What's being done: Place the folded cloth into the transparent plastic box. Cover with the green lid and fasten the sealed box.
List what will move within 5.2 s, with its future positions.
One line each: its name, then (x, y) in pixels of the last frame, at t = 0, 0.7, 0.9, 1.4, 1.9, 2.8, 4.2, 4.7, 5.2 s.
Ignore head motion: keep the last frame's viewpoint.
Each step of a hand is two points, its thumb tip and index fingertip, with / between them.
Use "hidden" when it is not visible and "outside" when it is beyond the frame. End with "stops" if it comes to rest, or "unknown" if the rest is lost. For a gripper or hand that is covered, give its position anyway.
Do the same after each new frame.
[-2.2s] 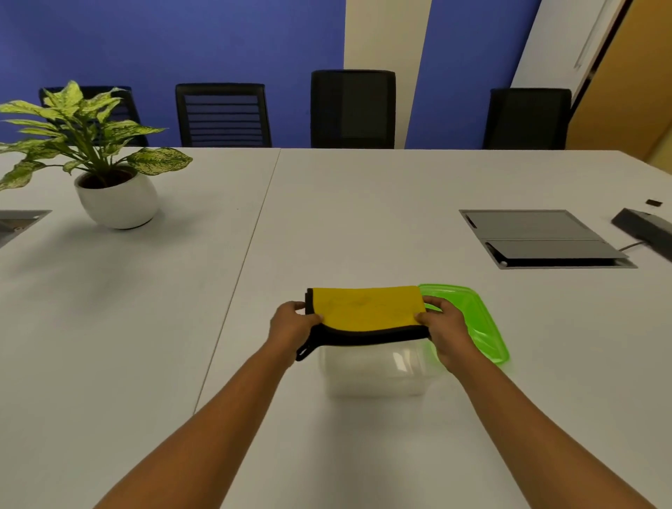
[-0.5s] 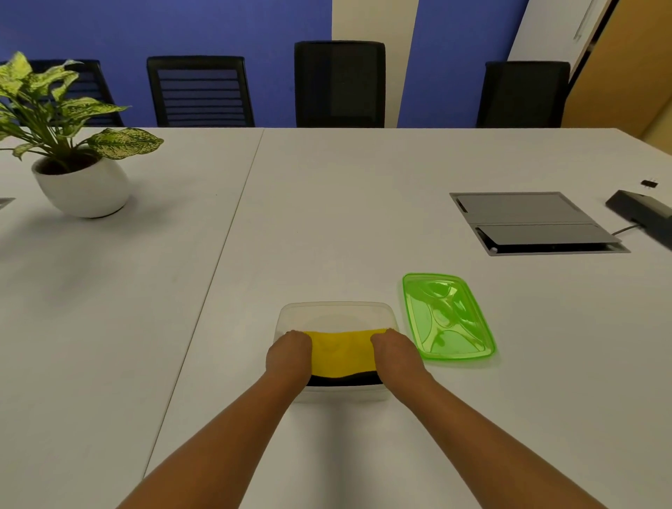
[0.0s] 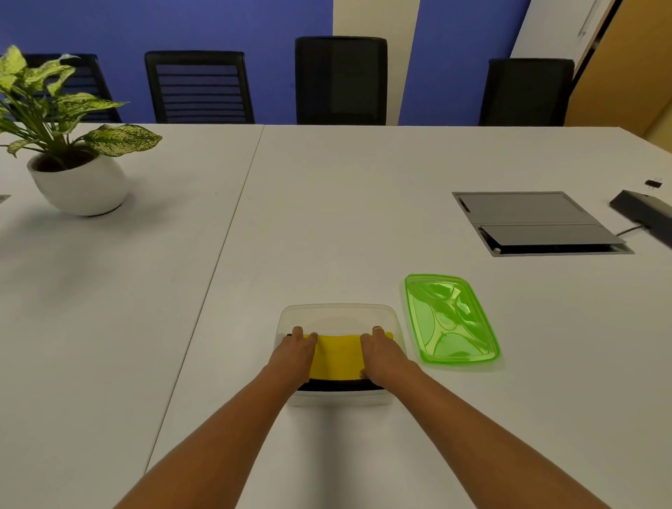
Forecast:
green plastic lid: (449, 319) (449, 319) (449, 319) (449, 319) (449, 319) (450, 316) (373, 272) (342, 298) (340, 325)
left hand: (304, 375)/(313, 331) (303, 371)/(308, 343) (329, 358)/(329, 325) (336, 370)/(321, 333) (337, 364)/(322, 330) (316, 341)/(302, 310) (305, 302)/(291, 284) (278, 284)/(286, 288) (281, 327)/(281, 324)
right hand: (368, 367)/(365, 339) (365, 377)/(363, 344) (350, 367)/(356, 334) (335, 372)/(349, 335) (336, 372)/(349, 335) (416, 352)/(423, 344) (411, 260)/(415, 254) (408, 275)/(411, 275) (396, 334)/(409, 314)

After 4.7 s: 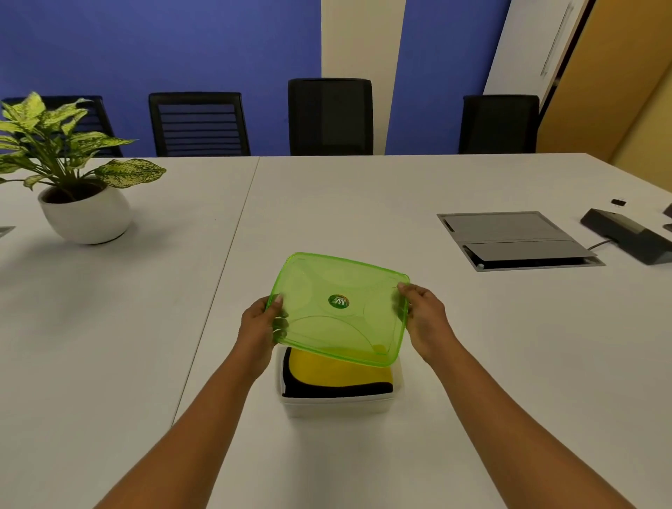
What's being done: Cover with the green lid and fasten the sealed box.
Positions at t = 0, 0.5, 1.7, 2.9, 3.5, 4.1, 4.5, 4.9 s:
green plastic lid: (339, 306) (338, 332) (338, 349) (336, 351) (336, 349) stops
left hand: (280, 298)/(288, 301) (282, 338)/(282, 337) (286, 348)/(274, 346) (289, 387)/(274, 364) (285, 384)/(269, 377) (290, 384)/(273, 367) (286, 368)/(276, 369) (285, 372)/(273, 373)
right hand: (398, 286)/(400, 286) (390, 341)/(400, 323) (390, 351)/(396, 349) (391, 350)/(399, 381) (389, 355)/(388, 381) (390, 366)/(396, 365) (389, 358)/(391, 378) (389, 357)/(386, 374)

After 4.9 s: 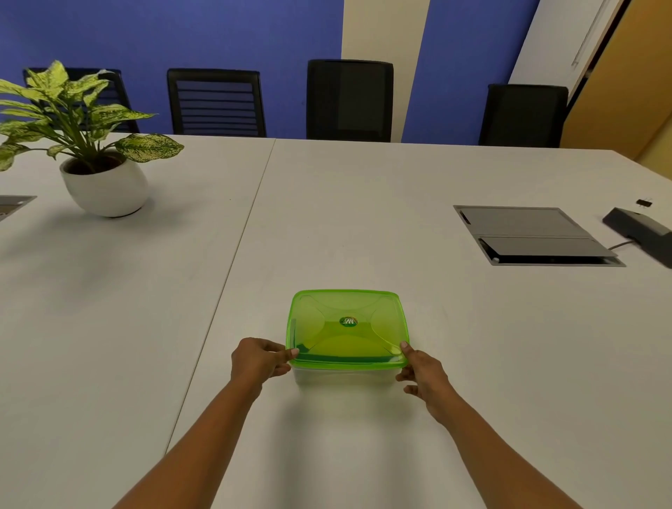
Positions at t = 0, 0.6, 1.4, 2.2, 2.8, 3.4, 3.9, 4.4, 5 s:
folded yellow cloth with black trim: (348, 345) (348, 345) (348, 345) (348, 345) (348, 345) (348, 345) (348, 345) (346, 357) (345, 367)
green plastic lid: (349, 327) (347, 329) (347, 326) (349, 326) (348, 327) (348, 327) (348, 327) (346, 342) (346, 352)
transparent plastic box: (348, 346) (348, 346) (348, 346) (348, 346) (348, 346) (348, 346) (348, 346) (347, 356) (345, 366)
left hand: (297, 350)/(286, 351) (296, 354)/(289, 363) (297, 359)/(287, 332) (335, 373)/(324, 315) (332, 372)/(324, 317) (330, 371)/(323, 319) (340, 364)/(326, 318) (299, 296)/(287, 310) (302, 298)/(288, 314)
right hand: (401, 342)/(397, 359) (402, 343)/(398, 364) (391, 352)/(400, 342) (392, 373)/(403, 324) (400, 363)/(398, 328) (394, 297)/(398, 311) (395, 294)/(394, 317) (394, 305)/(395, 330) (383, 297)/(388, 320)

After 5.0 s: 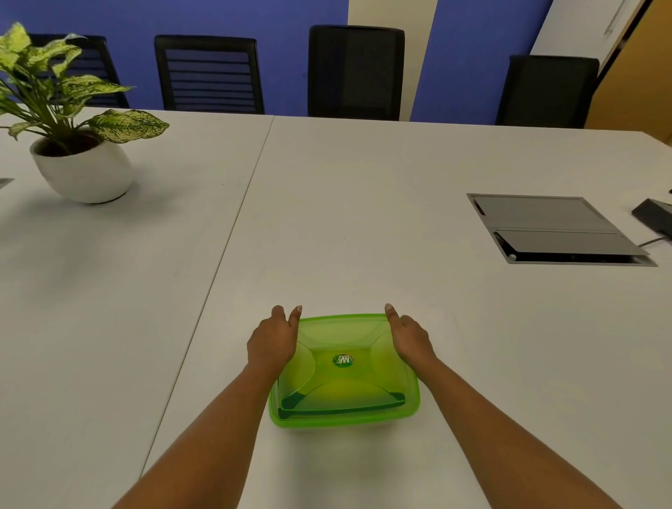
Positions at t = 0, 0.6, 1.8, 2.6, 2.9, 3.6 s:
folded yellow cloth with black trim: (342, 381) (343, 381) (343, 387) (342, 385) (343, 352) (343, 341)
green plastic lid: (343, 367) (345, 368) (344, 371) (344, 366) (344, 337) (344, 326)
transparent plastic box: (343, 379) (345, 380) (343, 384) (344, 382) (344, 353) (343, 343)
left hand: (296, 305)/(280, 321) (292, 306)/(281, 320) (319, 339)/(310, 318) (348, 394)/(328, 349) (322, 365)/(312, 355) (348, 323)/(326, 282)
right hand: (388, 304)/(392, 330) (389, 307)/(399, 339) (367, 339)/(366, 314) (350, 406)/(355, 362) (359, 384)/(363, 327) (354, 318)/(367, 292)

